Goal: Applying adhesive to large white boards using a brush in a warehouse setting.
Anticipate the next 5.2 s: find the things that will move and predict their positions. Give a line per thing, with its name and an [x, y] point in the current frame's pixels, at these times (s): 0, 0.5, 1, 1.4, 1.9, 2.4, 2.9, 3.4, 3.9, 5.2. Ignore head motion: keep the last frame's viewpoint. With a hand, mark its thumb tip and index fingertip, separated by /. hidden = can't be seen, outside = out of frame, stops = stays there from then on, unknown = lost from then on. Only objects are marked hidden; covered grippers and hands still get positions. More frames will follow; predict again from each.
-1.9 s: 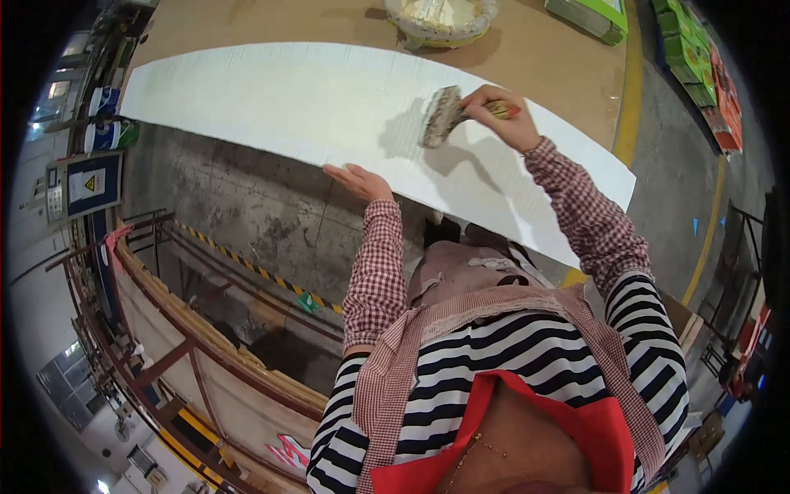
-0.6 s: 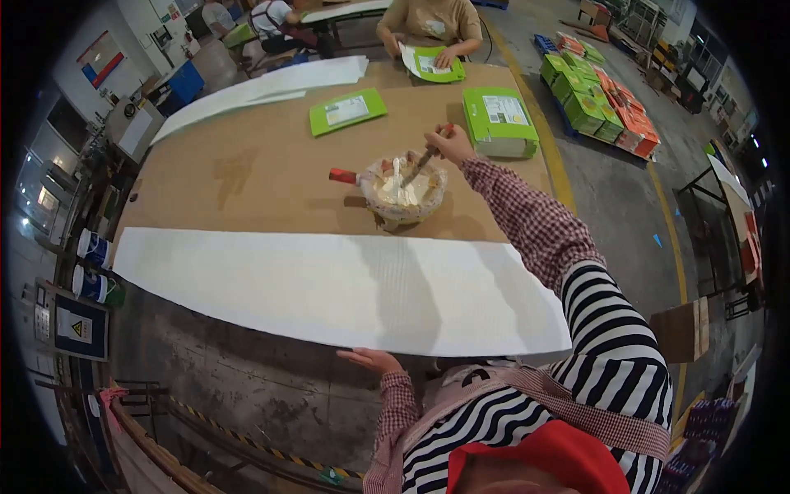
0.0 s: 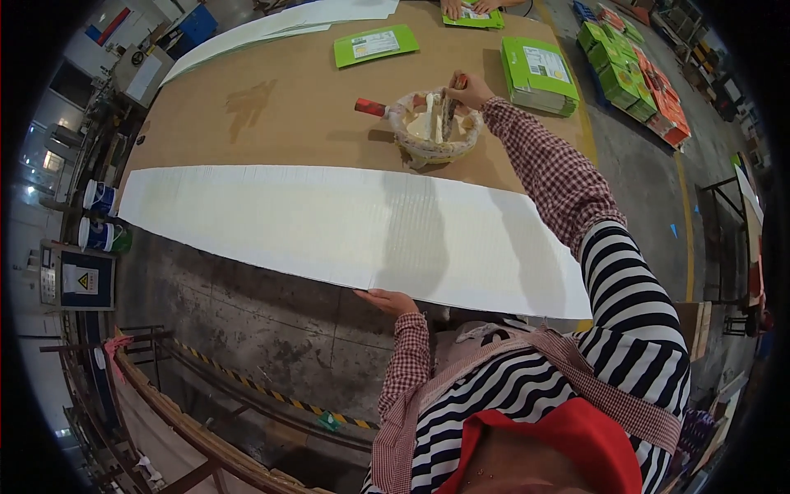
wide glue brush with red-tipped wooden handle: [449, 109] [437, 101] [432, 92] [435, 100] [542, 94] [645, 190] [653, 187] [625, 201] [636, 197] [607, 237]
left hand: [370, 291]/[353, 290] [366, 294]/[353, 293] [363, 290]/[353, 290] [339, 310]/[331, 305] [439, 248]/[432, 241] [417, 319]/[404, 319] [401, 297]/[396, 299] [414, 316]/[400, 315] [511, 317]/[505, 315] [513, 305]/[511, 294]
right hand: [444, 91]/[452, 88] [433, 82]/[441, 80] [441, 75]/[448, 78] [435, 81]/[442, 82] [555, 77]/[558, 83] [668, 185]/[664, 186] [670, 192]/[665, 191] [647, 201]/[642, 203] [654, 189]/[651, 190] [616, 224]/[614, 225]

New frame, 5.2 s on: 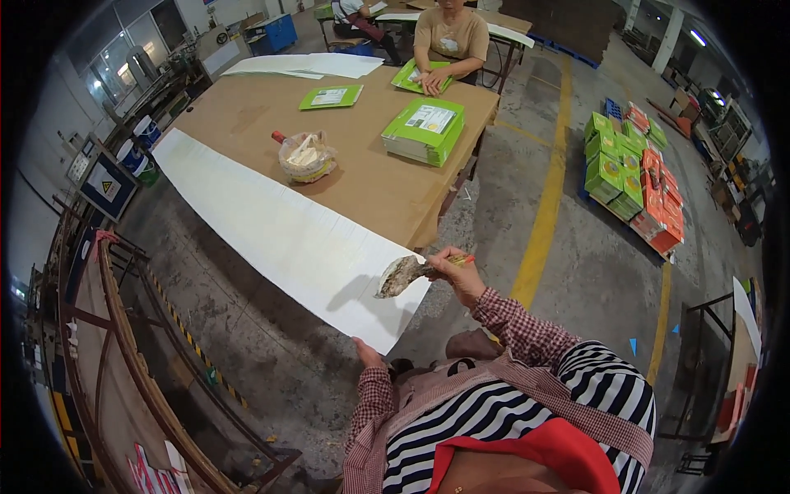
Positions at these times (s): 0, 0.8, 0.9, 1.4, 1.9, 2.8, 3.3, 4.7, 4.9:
wide glue brush with red-tipped wooden handle: [417, 270] [402, 265] [399, 267] [391, 279] [363, 267] [372, 275] [397, 288] [337, 281] [371, 298]
left hand: [351, 337]/[363, 330] [353, 338]/[364, 335] [353, 339]/[366, 336] [363, 330]/[377, 332] [362, 334]/[378, 332] [366, 335]/[385, 338] [365, 333]/[385, 334] stops
right hand: [433, 258]/[437, 262] [415, 263]/[418, 262] [414, 263]/[416, 265] [401, 273]/[407, 276] [363, 270]/[373, 265] [375, 273]/[384, 271] [396, 281]/[404, 280] [342, 282]/[344, 280] [374, 295]/[378, 294]

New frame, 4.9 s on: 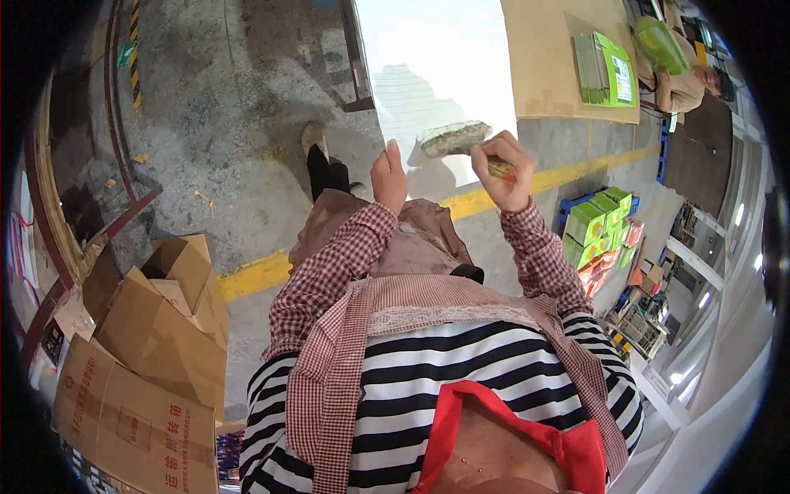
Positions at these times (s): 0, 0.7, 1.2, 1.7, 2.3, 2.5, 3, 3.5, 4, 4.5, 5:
wide glue brush with red-tipped wooden handle: [468, 144] [473, 115] [517, 174] [544, 90] [513, 129] [512, 88] [512, 105] [510, 148] [517, 70] [509, 105] [514, 184]
left hand: [393, 142]/[399, 165] [389, 139]/[394, 160] [380, 139]/[387, 145] [386, 140]/[389, 147] [380, 143]/[384, 173] [381, 143]/[386, 170] [382, 142]/[395, 161] [388, 140]/[398, 151] [385, 141]/[400, 152] [382, 140]/[392, 152] [381, 136]/[389, 141]
right hand: [475, 147]/[481, 152] [482, 124]/[491, 129] [537, 186]/[540, 185] [570, 102]/[560, 94] [528, 128]/[524, 133] [531, 89]/[523, 91] [533, 110]/[527, 112] [527, 153]/[522, 154] [536, 73]/[529, 75] [524, 106]/[522, 112] [529, 189]/[527, 195]

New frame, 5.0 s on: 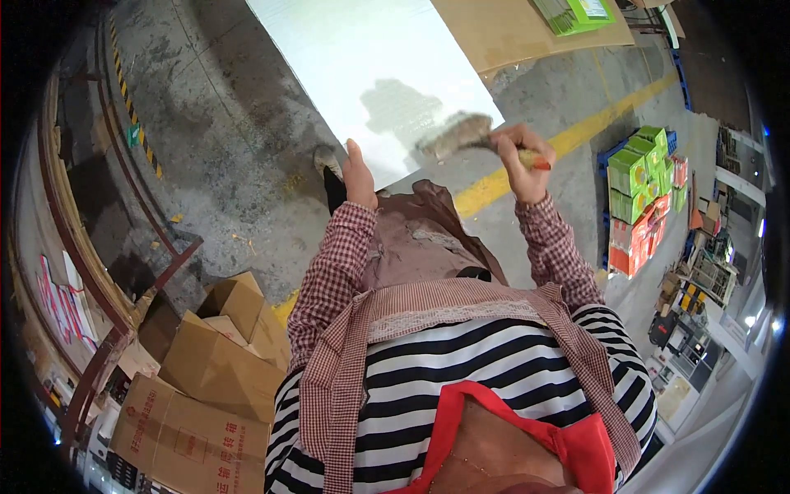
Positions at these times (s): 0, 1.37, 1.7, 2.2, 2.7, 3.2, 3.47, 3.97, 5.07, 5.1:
wide glue brush with red-tipped wooden handle: [481, 140] [544, 148] [517, 127] [484, 143] [496, 178] [474, 167] [470, 179] [476, 127] [503, 159] [510, 155]
left hand: [348, 139]/[366, 141] [350, 144]/[374, 142] [355, 156]/[377, 154] [358, 147]/[386, 151] [358, 150]/[387, 153] [359, 150]/[381, 154] [357, 149]/[379, 151] [355, 150]/[381, 155] [347, 158]/[375, 166] [347, 159]/[374, 166]
right hand: [499, 139]/[500, 146] [582, 163]/[570, 155] [554, 137]/[543, 133] [498, 151]/[495, 151] [504, 184]/[504, 183] [483, 179]/[487, 178] [480, 181]/[481, 181] [493, 132]/[490, 130] [520, 158]/[515, 161] [531, 157]/[524, 160]

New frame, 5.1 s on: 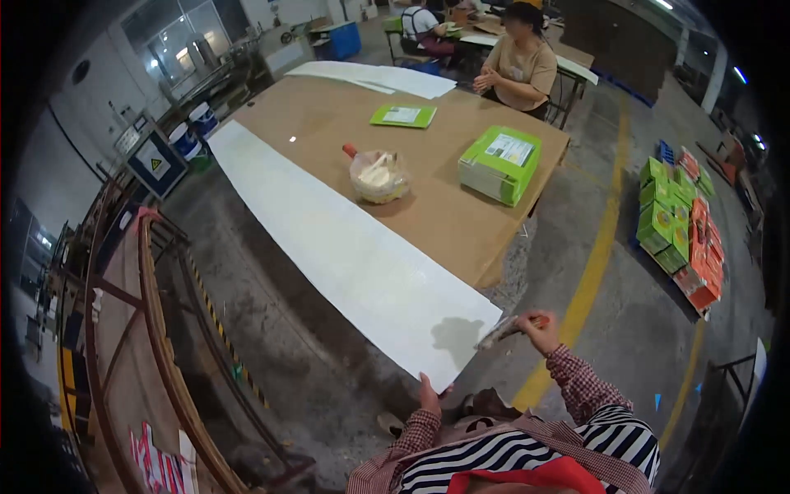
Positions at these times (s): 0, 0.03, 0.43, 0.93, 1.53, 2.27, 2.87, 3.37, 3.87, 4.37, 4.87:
wide glue brush with red-tipped wooden handle: [510, 327] [510, 323] [477, 285] [416, 161] [398, 151] [390, 161] [389, 154] [401, 161] [459, 270] [486, 350] [477, 354]
left hand: [420, 373]/[442, 373] [420, 373]/[442, 373] [344, 392]/[356, 393] [294, 419]/[293, 427] [266, 415]/[269, 424] [269, 407]/[275, 417] [276, 409]/[281, 417] [273, 399]/[274, 403] [390, 384]/[405, 391] [409, 375]/[425, 375] [416, 375]/[433, 376]
right hand: [519, 320]/[519, 323] [523, 315]/[521, 319] [499, 273]/[495, 279] [427, 149]/[430, 153] [396, 139]/[404, 140] [387, 148]/[397, 150] [394, 143]/[400, 146] [413, 148]/[418, 155] [495, 267]/[485, 270] [503, 345]/[501, 348] [487, 355]/[490, 354]

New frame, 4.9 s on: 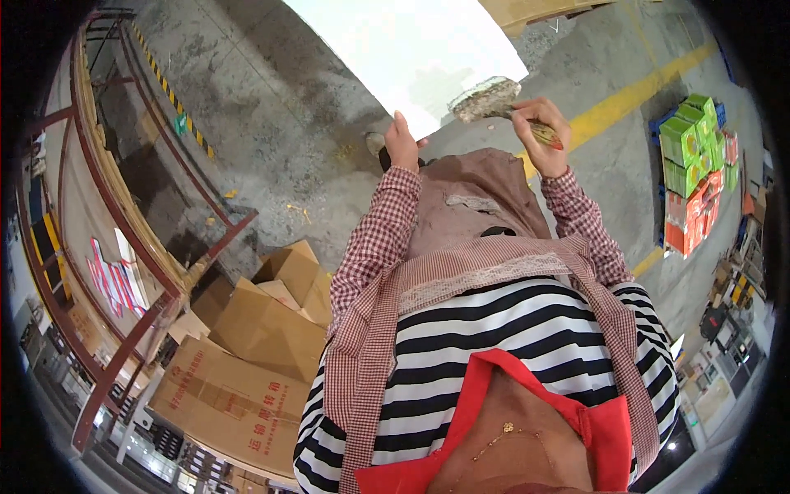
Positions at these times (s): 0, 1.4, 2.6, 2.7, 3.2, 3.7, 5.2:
wide glue brush with red-tipped wooden handle: [504, 109] [458, 111] [492, 96] [480, 81] [393, 74] [399, 90] [424, 105]
left hand: [395, 113]/[415, 121] [369, 112]/[388, 120] [358, 116]/[374, 121] [358, 117]/[374, 121] [361, 113]/[378, 118] stops
right hand: [517, 116]/[520, 117] [467, 109]/[475, 112] [507, 90]/[511, 96] [499, 81]/[503, 87] [409, 79]/[414, 79] [414, 97]/[418, 95] [437, 109]/[440, 107]

